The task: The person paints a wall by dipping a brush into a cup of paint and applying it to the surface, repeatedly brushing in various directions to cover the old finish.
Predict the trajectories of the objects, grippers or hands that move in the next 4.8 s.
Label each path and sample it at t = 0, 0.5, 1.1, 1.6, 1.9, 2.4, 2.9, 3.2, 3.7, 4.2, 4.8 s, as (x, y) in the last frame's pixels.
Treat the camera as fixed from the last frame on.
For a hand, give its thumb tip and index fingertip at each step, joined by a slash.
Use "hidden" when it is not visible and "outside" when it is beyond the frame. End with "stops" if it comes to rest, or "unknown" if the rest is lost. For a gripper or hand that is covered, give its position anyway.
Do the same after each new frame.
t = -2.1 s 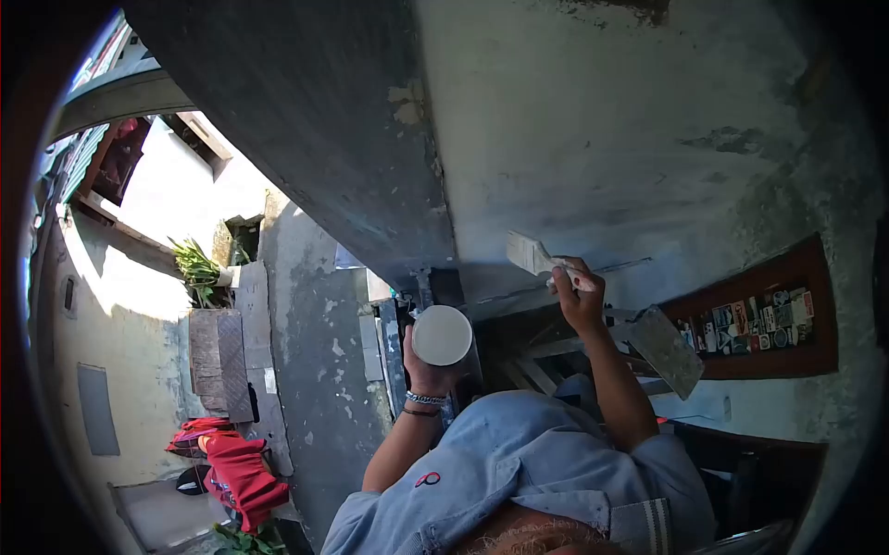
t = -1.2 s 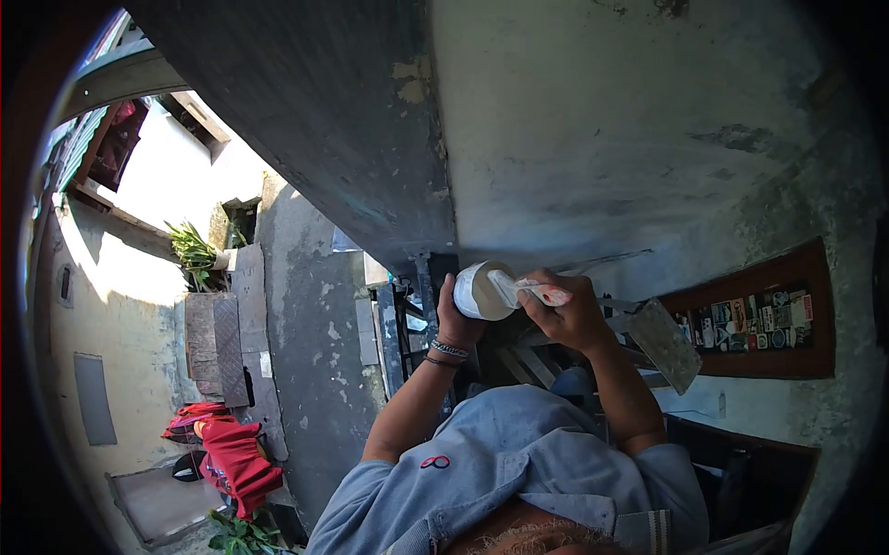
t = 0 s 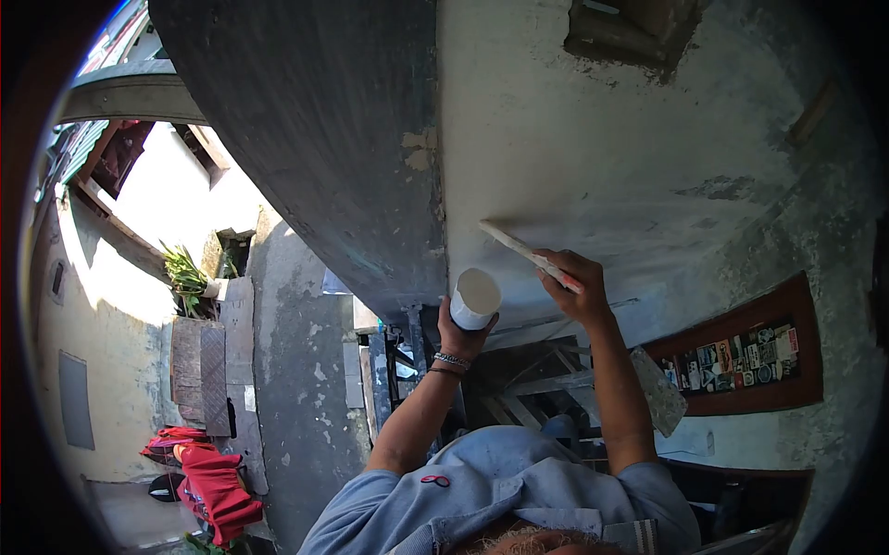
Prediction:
white paint cup: (475, 298) (441, 358) (427, 376) (422, 389) (421, 391) (423, 391) (415, 399) stops
flat paintbrush: (528, 254) (527, 245) (532, 255) (522, 226) (499, 258) (503, 233) (480, 292) (512, 290) (504, 349) (513, 356) (504, 314)
left hand: (450, 296)/(473, 288) (412, 348)/(438, 339) (399, 368)/(422, 357) (392, 380)/(419, 370) (390, 383)/(416, 372) (392, 381)/(418, 371) (384, 391)/(409, 379) (385, 393)/(408, 382) (389, 394)/(410, 383) stops
right hand: (541, 275)/(539, 251) (542, 275)/(533, 246) (543, 282)/(537, 254) (536, 257)/(532, 227) (510, 273)/(505, 251) (508, 253)/(511, 230) (488, 306)/(481, 293) (517, 300)/(520, 286) (520, 350)/(515, 348) (523, 359)/(512, 356) (507, 329)/(507, 333)

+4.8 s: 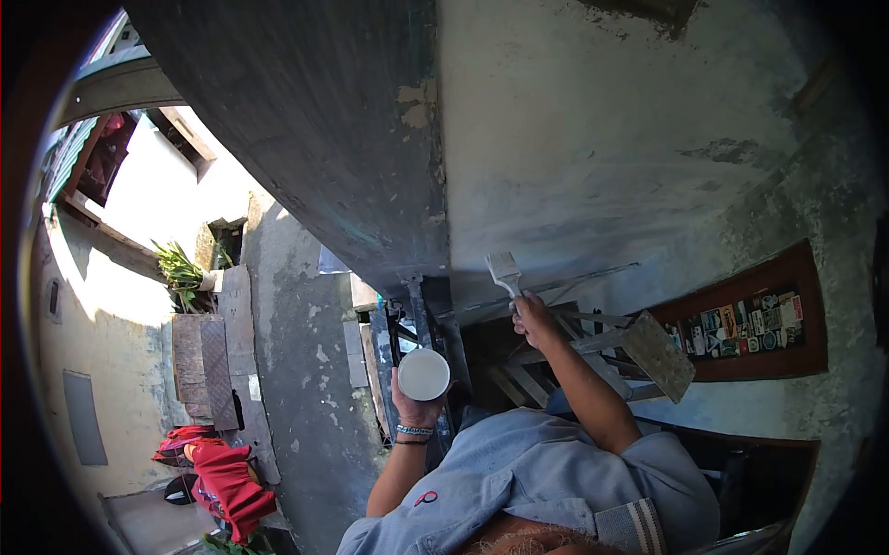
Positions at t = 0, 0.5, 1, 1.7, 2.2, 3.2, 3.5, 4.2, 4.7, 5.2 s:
white paint cup: (424, 375) (425, 372) (417, 382) (421, 380) (411, 393) (417, 386) (416, 391) (434, 371) (437, 363) (444, 355)
flat paintbrush: (510, 282) (517, 244) (494, 290) (503, 238) (487, 297) (494, 276) (502, 279) (531, 220) (586, 243) (644, 199)
left hand: (398, 368)/(420, 355) (395, 366)/(419, 353) (389, 378)/(411, 364) (389, 376)/(416, 361) (383, 389)/(406, 373) (392, 382)/(413, 367) (389, 387)/(412, 373) (405, 363)/(433, 352) (407, 354)/(436, 345) (413, 346)/(445, 338)
right hand: (514, 297)/(514, 301) (527, 273)/(522, 278) (499, 303)/(495, 311) (509, 265)/(504, 273) (490, 305)/(488, 313) (501, 293)/(499, 300) (505, 288)/(502, 296) (539, 247)/(528, 259) (592, 263)/(586, 272) (612, 205)/(617, 206)

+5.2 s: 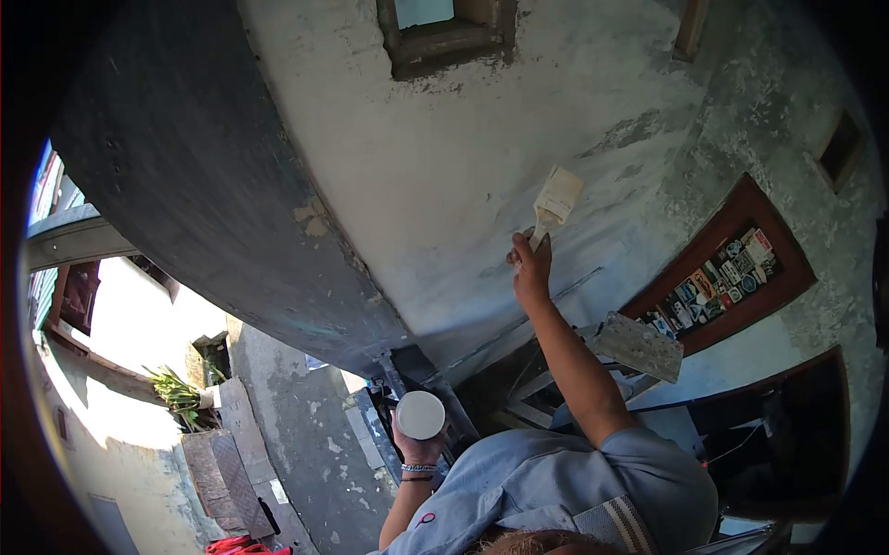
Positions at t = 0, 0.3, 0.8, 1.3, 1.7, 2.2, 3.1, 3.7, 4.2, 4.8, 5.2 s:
flat paintbrush: (547, 218) (538, 192) (544, 200) (537, 200) (545, 207) (542, 252) (529, 274) (468, 305) (537, 274) (520, 223) (522, 300)
right hand: (518, 236)/(527, 234) (506, 195)/(523, 197) (501, 196)/(523, 200) (497, 206)/(527, 206) (499, 202)/(526, 207) (529, 264)/(525, 265) (534, 282)/(532, 294) (491, 318)/(490, 304) (548, 279)/(546, 289) (532, 240)/(527, 255) (529, 305)/(527, 316)

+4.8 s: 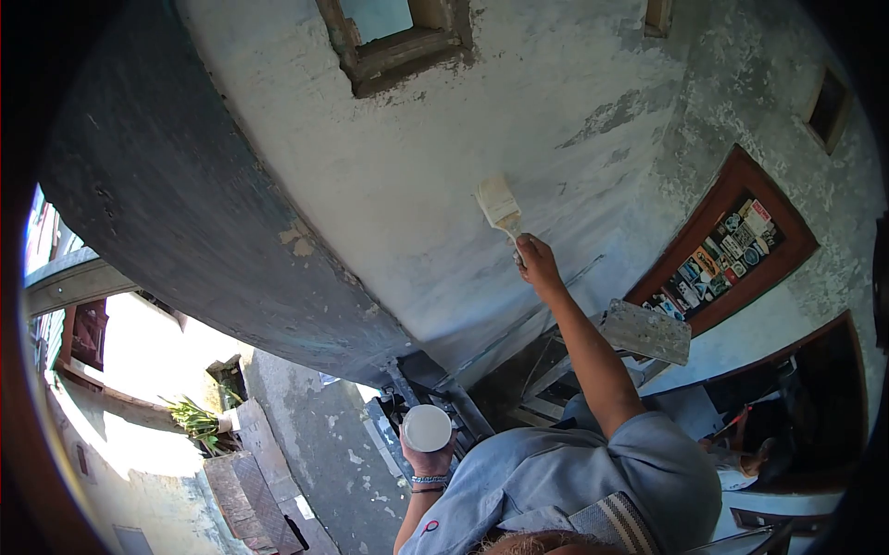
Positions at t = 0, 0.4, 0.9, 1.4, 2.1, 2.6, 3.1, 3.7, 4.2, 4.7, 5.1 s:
white paint cup: (426, 429) (425, 428) (429, 425) (426, 432) (432, 429) (440, 426) (434, 431) (436, 412) (444, 416) (447, 426) (451, 420)
flat paintbrush: (506, 221) (521, 297) (542, 201) (573, 250) (576, 207) (567, 214) (569, 205) (553, 276) (518, 275) (504, 307) (477, 274)
left hand: (399, 427)/(421, 413) (398, 427)/(420, 412) (404, 421)/(426, 408) (403, 429)/(425, 416) (407, 425)/(432, 412) (419, 422)/(442, 408) (415, 427)/(438, 413) (413, 403)/(440, 388) (416, 409)/(446, 394) stops
right hand: (519, 236)/(517, 252) (528, 300)/(528, 312) (557, 220)/(553, 236) (576, 259)/(575, 264) (591, 220)/(592, 213) (567, 238)/(574, 223) (579, 221)/(571, 224) (557, 281)/(560, 288) (529, 294)/(521, 299) (510, 312)/(510, 320) (495, 297)/(486, 304)

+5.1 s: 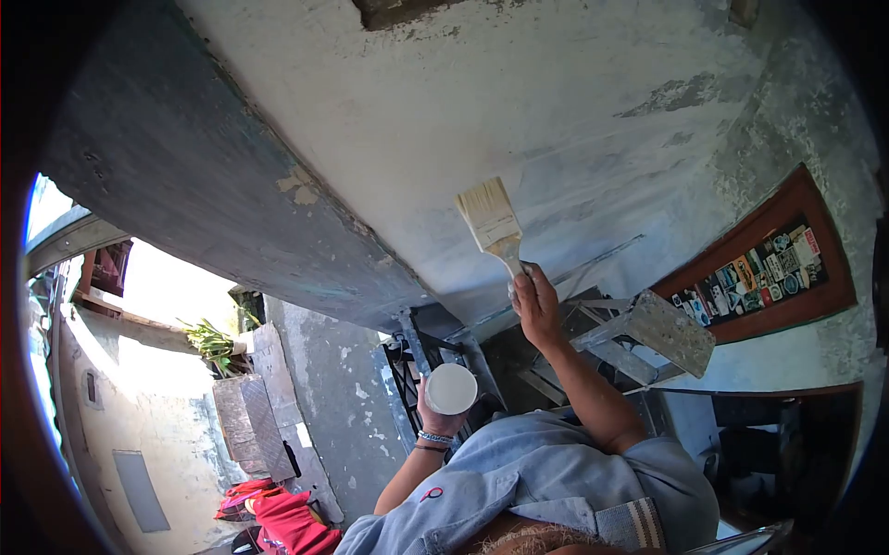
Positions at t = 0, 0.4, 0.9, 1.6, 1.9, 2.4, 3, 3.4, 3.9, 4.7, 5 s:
white paint cup: (450, 388) (448, 383) (505, 328) (537, 303) (536, 284) (541, 274) (522, 297) (456, 370) (444, 382) (439, 390) (431, 396)
flat paintbrush: (503, 243) (507, 320) (583, 318) (578, 291) (580, 290) (583, 289) (579, 269) (568, 258) (557, 249) (542, 260) (543, 266)
left hand: (421, 377)/(452, 366) (420, 372)/(452, 360) (476, 311)/(507, 305) (510, 283)/(540, 284) (508, 271)/(539, 268) (514, 264)/(542, 260) (497, 287)/(522, 282) (436, 360)/(459, 350) (425, 370)/(451, 358) (417, 377)/(444, 366) (410, 384)/(438, 371)
right hand: (518, 273)/(508, 277) (519, 330)/(522, 334) (608, 338)/(615, 319) (599, 303)/(598, 291) (609, 307)/(611, 290) (605, 317)/(613, 297) (587, 291)/(595, 280) (576, 272)/(581, 266) (565, 262)/(571, 256) (549, 274)/(555, 268) (553, 279)/(558, 272)

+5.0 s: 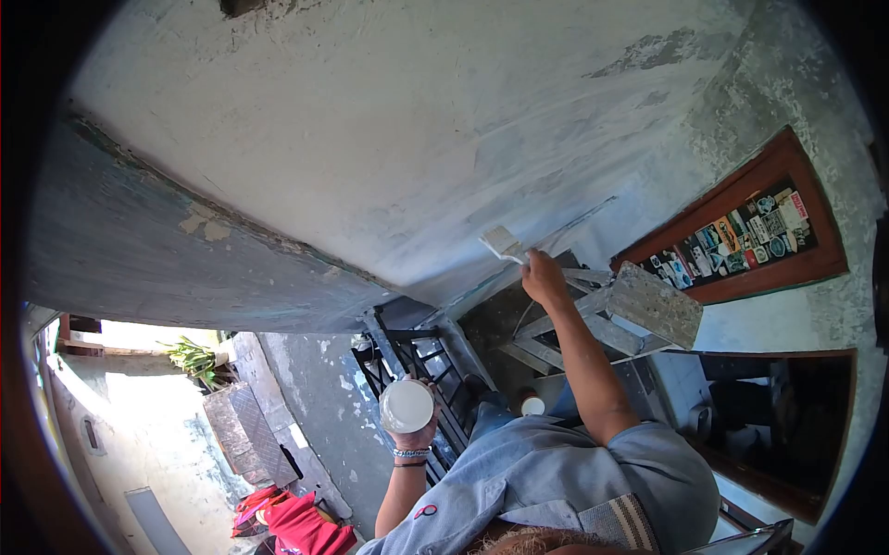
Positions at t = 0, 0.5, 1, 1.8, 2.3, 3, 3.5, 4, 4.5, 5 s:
white paint cup: (406, 407) (405, 412) (408, 402) (412, 410) (416, 408) (421, 406) (429, 402) (428, 403) (429, 400) (425, 408)
flat paintbrush: (511, 250) (535, 244) (546, 192) (516, 223) (557, 217) (537, 210) (562, 196) (557, 210) (570, 201) (570, 199)
left hand: (381, 397)/(408, 379) (386, 404)/(407, 384) (387, 392)/(413, 373) (386, 402)/(414, 384) (393, 397)/(421, 381) (393, 394)/(425, 380) (402, 388)/(435, 374) (401, 389)/(433, 375) (403, 387)/(434, 373) (398, 394)/(429, 380)
right hand: (523, 263)/(528, 254) (542, 257)/(548, 251) (559, 222)/(564, 208) (528, 249)/(536, 236) (563, 230)/(569, 225) (542, 230)/(548, 221) (571, 214)/(577, 210) (560, 223)/(566, 222) (573, 207)/(579, 210) (575, 214)/(579, 213)

